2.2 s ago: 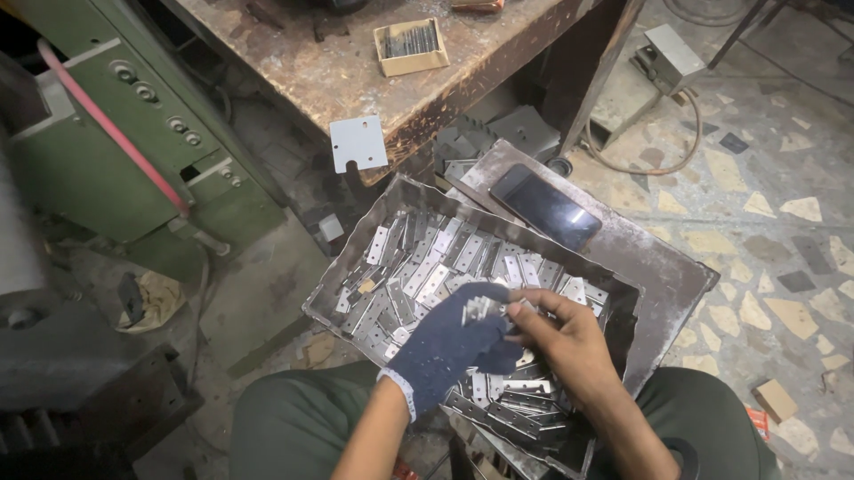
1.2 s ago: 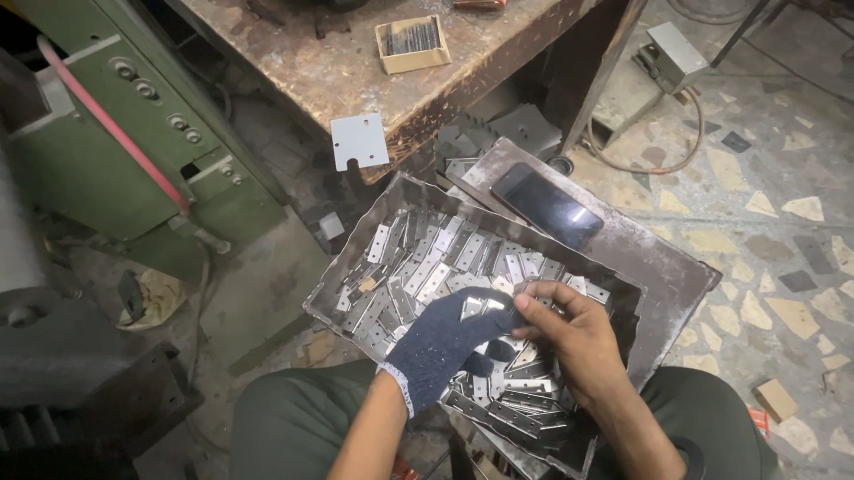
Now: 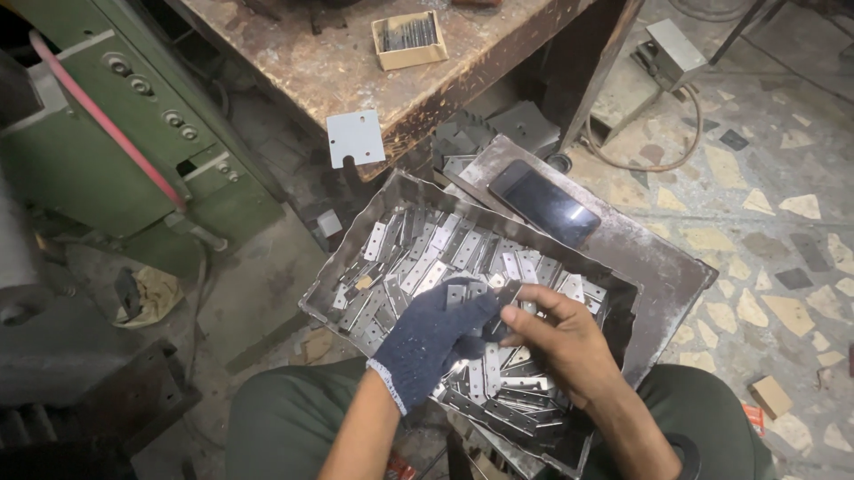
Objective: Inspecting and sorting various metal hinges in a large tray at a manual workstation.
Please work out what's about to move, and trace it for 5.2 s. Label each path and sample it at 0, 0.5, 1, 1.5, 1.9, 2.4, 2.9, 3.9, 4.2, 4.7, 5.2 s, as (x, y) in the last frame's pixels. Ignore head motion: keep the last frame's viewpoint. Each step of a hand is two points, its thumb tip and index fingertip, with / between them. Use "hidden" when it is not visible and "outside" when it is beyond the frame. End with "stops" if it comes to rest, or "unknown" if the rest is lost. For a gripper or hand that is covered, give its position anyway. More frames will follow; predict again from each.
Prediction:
small handful of steel hinges: (464, 293) (474, 298) (470, 290) (474, 287) (487, 290) (489, 290) (479, 278) (486, 285) (485, 277) (491, 278) (493, 284)
steel hinge: (502, 307) (512, 295) (547, 287) hidden hidden hidden hidden hidden hidden hidden hidden
steel hinge: hidden hidden hidden (505, 299) (513, 294) (535, 285) hidden hidden hidden hidden hidden
steel hinge: hidden hidden hidden hidden hidden hidden (513, 285) (525, 285) (542, 282) hidden hidden
left hand: (492, 294)/(491, 312) (499, 308)/(507, 300) (476, 298)/(488, 281) (494, 294)/(504, 294) (508, 304)/(514, 302) (498, 297)/(510, 293) (500, 283)/(508, 277) (513, 295)/(516, 288) (502, 290)/(511, 273) (506, 286)/(514, 278) (522, 297)/(521, 282)
right hand: (512, 314)/(504, 299) (515, 306)/(509, 293) (550, 281)/(545, 269) (517, 301)/(508, 293) (518, 301)/(516, 291) (545, 278)/(542, 284) (539, 280)/(532, 271) (528, 287)/(517, 285) (555, 271)/(539, 275) (537, 284)/(528, 275) (523, 290)/(514, 287)

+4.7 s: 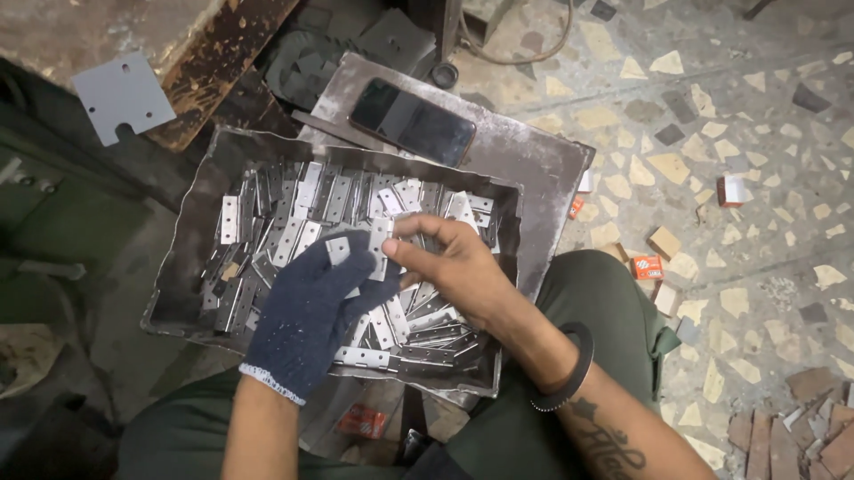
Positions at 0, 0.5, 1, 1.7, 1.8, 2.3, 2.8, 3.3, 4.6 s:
steel hinge: (380, 248) (380, 248) (406, 232) hidden hidden hidden hidden hidden hidden
steel hinge: hidden hidden hidden (379, 243) (379, 241) (395, 234) (399, 229) hidden hidden
left hand: (356, 256)/(369, 244) (371, 266)/(375, 247) (328, 262)/(338, 232) (365, 271)/(371, 249) (363, 271)/(371, 249) (361, 310)/(360, 293) (360, 344)/(361, 339) (380, 289)/(368, 290) (370, 254)/(368, 244)
right hand: (394, 243)/(385, 235) (379, 255)/(373, 253) (411, 215)/(402, 212) (381, 257)/(378, 244) (380, 257)/(378, 244) (408, 220)/(398, 221) (394, 232)/(390, 212) (406, 217)/(395, 217) (392, 264)/(375, 223)

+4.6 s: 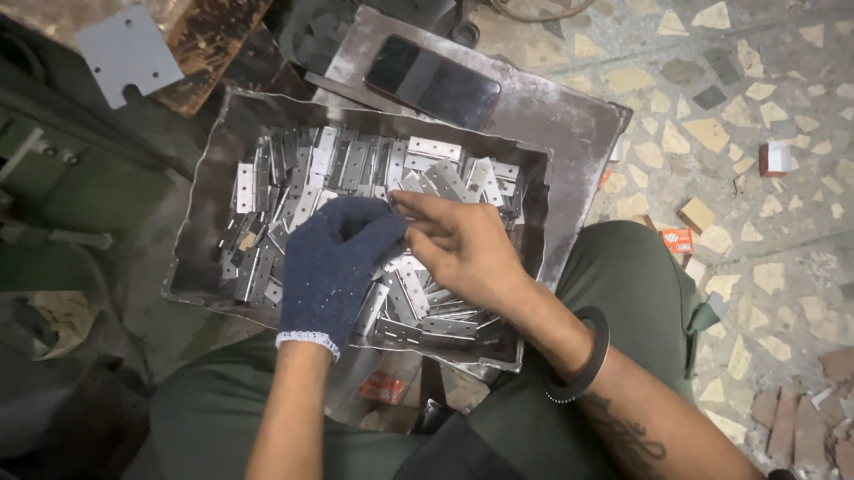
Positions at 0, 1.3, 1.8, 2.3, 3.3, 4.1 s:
left hand: (393, 223)/(391, 214) (295, 24)/(277, 10) (315, 87)/(301, 71) (308, 93)/(288, 57) (321, 235)/(305, 205) (324, 245)/(297, 222)
right hand: (416, 234)/(398, 191) (399, 220)/(397, 181) (387, 216)/(385, 175) (389, 218)/(386, 176) (426, 190)/(429, 162) (424, 193)/(425, 171)

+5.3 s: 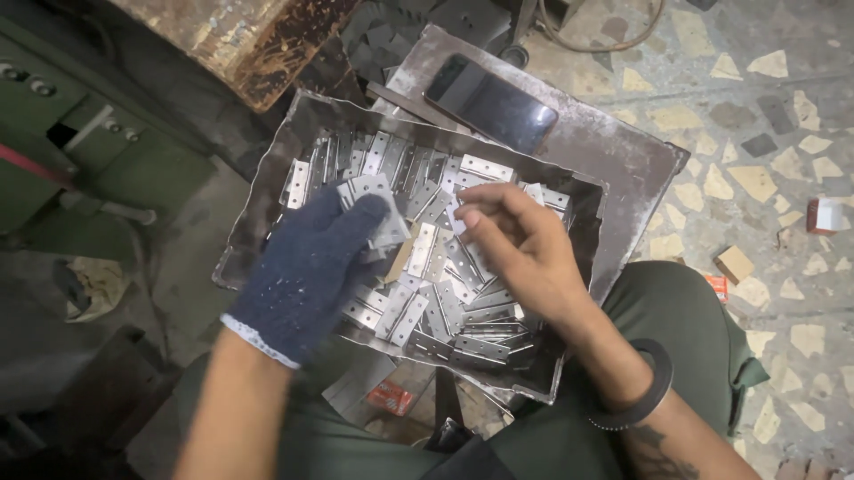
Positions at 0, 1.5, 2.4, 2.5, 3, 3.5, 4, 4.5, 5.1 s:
stack of steel hinges: (374, 213) (429, 245) (424, 251) (434, 244) (418, 243) (423, 243) (432, 242) (414, 246) (442, 238)
steel hinge: hidden (469, 219) (479, 214) (511, 213) hidden hidden hidden hidden hidden
steel hinge: hidden hidden hidden hidden (463, 224) (473, 229) (481, 226) (501, 213) hidden
left hand: (388, 223)/(388, 207) (441, 240)/(447, 216) (437, 227)/(447, 222) (433, 230)/(442, 223) (451, 234)/(453, 233) (456, 253)/(479, 234) (453, 245)/(464, 235) (465, 263)/(470, 234) (467, 244)/(472, 239)
right hand: (472, 216)/(466, 195) (483, 205)/(476, 190) (493, 218)/(488, 183) (513, 210)/(513, 173) (485, 234)/(467, 219) (484, 223)/(476, 212) (495, 216)/(485, 216) (505, 217)/(507, 180) (497, 227)/(486, 221)

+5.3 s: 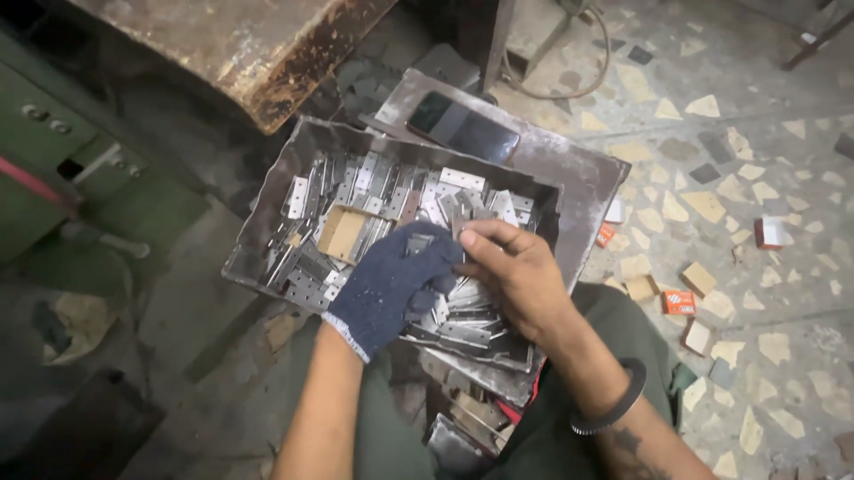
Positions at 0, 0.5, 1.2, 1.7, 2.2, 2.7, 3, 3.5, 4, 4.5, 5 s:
stack of steel hinges: (419, 247) (420, 254) (400, 246) (404, 254) (409, 252) (420, 247) (410, 257) (405, 251) (413, 250) (419, 254) (402, 246)
steel hinge: hidden hidden hidden (441, 229) (451, 247) (453, 247) (475, 233) (488, 233) hidden hidden hidden
steel hinge: hidden hidden hidden hidden hidden hidden hidden hidden (446, 255) (449, 244) (479, 234)
left hand: (449, 248)/(453, 243) (455, 252)/(454, 248) (404, 247)/(414, 213) (416, 242)/(419, 213) (437, 238)/(450, 247) (440, 246)/(451, 241) (413, 245)/(428, 226) (422, 238)/(429, 219) (436, 245)/(445, 247) (440, 252)/(449, 251) (410, 250)/(430, 228)
right hand: (471, 237)/(460, 232) (466, 239)/(458, 237) (484, 235)/(479, 205) (466, 243)/(457, 233) (459, 251)/(449, 241) (463, 243)/(452, 234) (488, 224)/(473, 224) (483, 231)/(487, 202) (459, 251)/(455, 241) (458, 247)/(458, 243) (493, 222)/(486, 216)

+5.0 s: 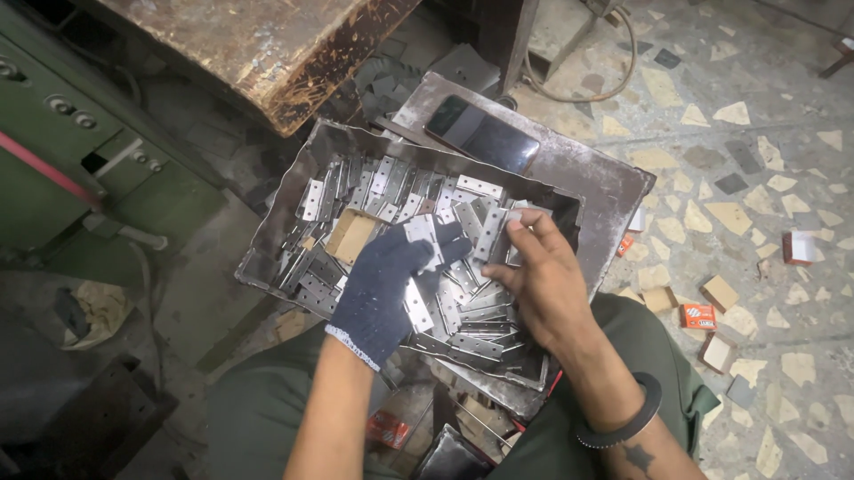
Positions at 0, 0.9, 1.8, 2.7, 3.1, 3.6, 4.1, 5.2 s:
stack of steel hinges: (423, 245) (436, 256) (429, 245) (437, 258) (444, 253) (380, 235) (376, 237) (389, 243)
steel hinge: hidden hidden hidden hidden hidden hidden (431, 268) (459, 255)
left hand: (431, 250)/(451, 228) (449, 250)/(459, 254) (444, 241)/(455, 238) (460, 245)/(469, 248) (466, 251)/(476, 250) (390, 219)/(398, 206) (406, 251)/(380, 207) (430, 247)/(430, 232)
right hand: (515, 224)/(508, 218) (489, 239)/(487, 237) (500, 232)/(480, 229) (483, 250)/(478, 236) (490, 241)/(487, 234) (493, 238)/(492, 206) (452, 274)/(445, 260) (475, 250)/(462, 253)

